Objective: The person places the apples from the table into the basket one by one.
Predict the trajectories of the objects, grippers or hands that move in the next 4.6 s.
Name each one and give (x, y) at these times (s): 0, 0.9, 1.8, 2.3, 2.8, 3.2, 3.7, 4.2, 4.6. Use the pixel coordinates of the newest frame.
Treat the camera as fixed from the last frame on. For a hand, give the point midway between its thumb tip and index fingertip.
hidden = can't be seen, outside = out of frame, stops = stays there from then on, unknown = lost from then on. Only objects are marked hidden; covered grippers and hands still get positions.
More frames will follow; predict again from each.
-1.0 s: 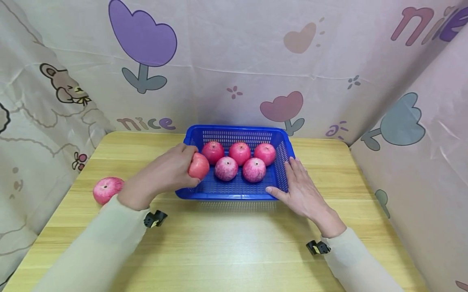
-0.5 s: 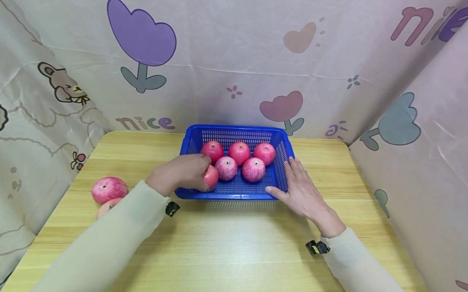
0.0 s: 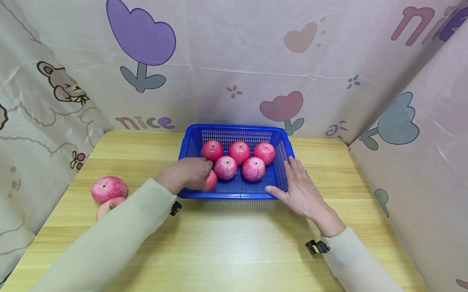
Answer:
left hand: (205, 179) (204, 177) (203, 179) (202, 181) (197, 174) (181, 165) (149, 168) (113, 176) (99, 189)

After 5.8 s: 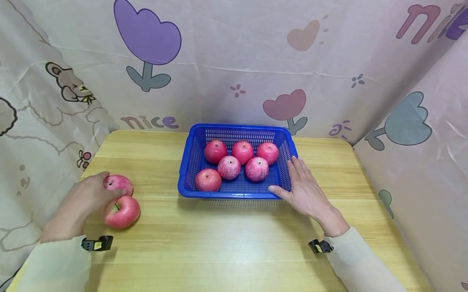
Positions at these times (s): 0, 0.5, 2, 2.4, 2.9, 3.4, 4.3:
pink streaked apple: (118, 186) (118, 186) (126, 172) (166, 161) (219, 163) (242, 172) (249, 181)
left hand: (106, 183) (108, 184) (117, 169) (163, 161) (216, 162) (238, 168) (244, 180)

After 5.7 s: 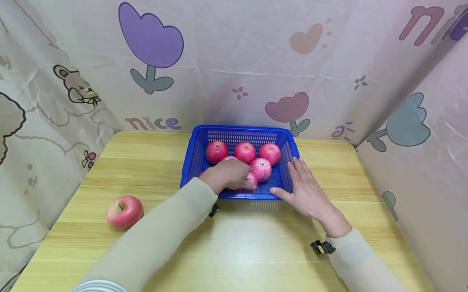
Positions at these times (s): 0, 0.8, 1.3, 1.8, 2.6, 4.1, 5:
red apple with green stem: (125, 212) (125, 212) (125, 212) (125, 212) (125, 212) (130, 210) (137, 200)
left hand: (247, 186) (244, 185) (243, 183) (246, 184) (211, 168) (128, 207) (131, 199)

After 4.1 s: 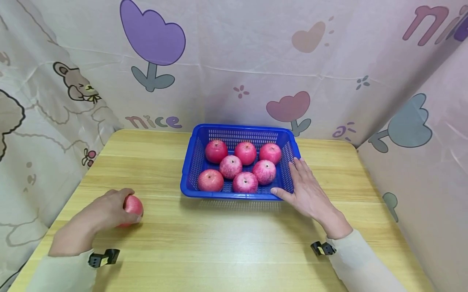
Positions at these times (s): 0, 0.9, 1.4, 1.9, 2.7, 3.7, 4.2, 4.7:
red apple with green stem: (130, 209) (138, 199) (149, 187) (151, 169) (176, 159) (235, 157) (261, 158) (280, 171)
left hand: (128, 206) (131, 198) (145, 186) (148, 162) (173, 155) (233, 158) (260, 160) (280, 173)

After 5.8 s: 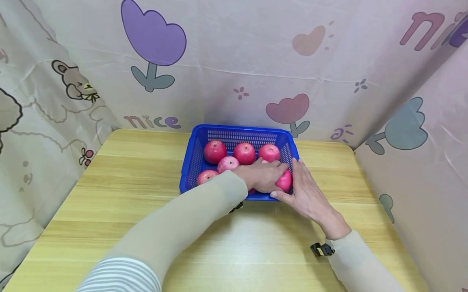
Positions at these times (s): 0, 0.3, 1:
left hand: (284, 180) (283, 184) (256, 173)

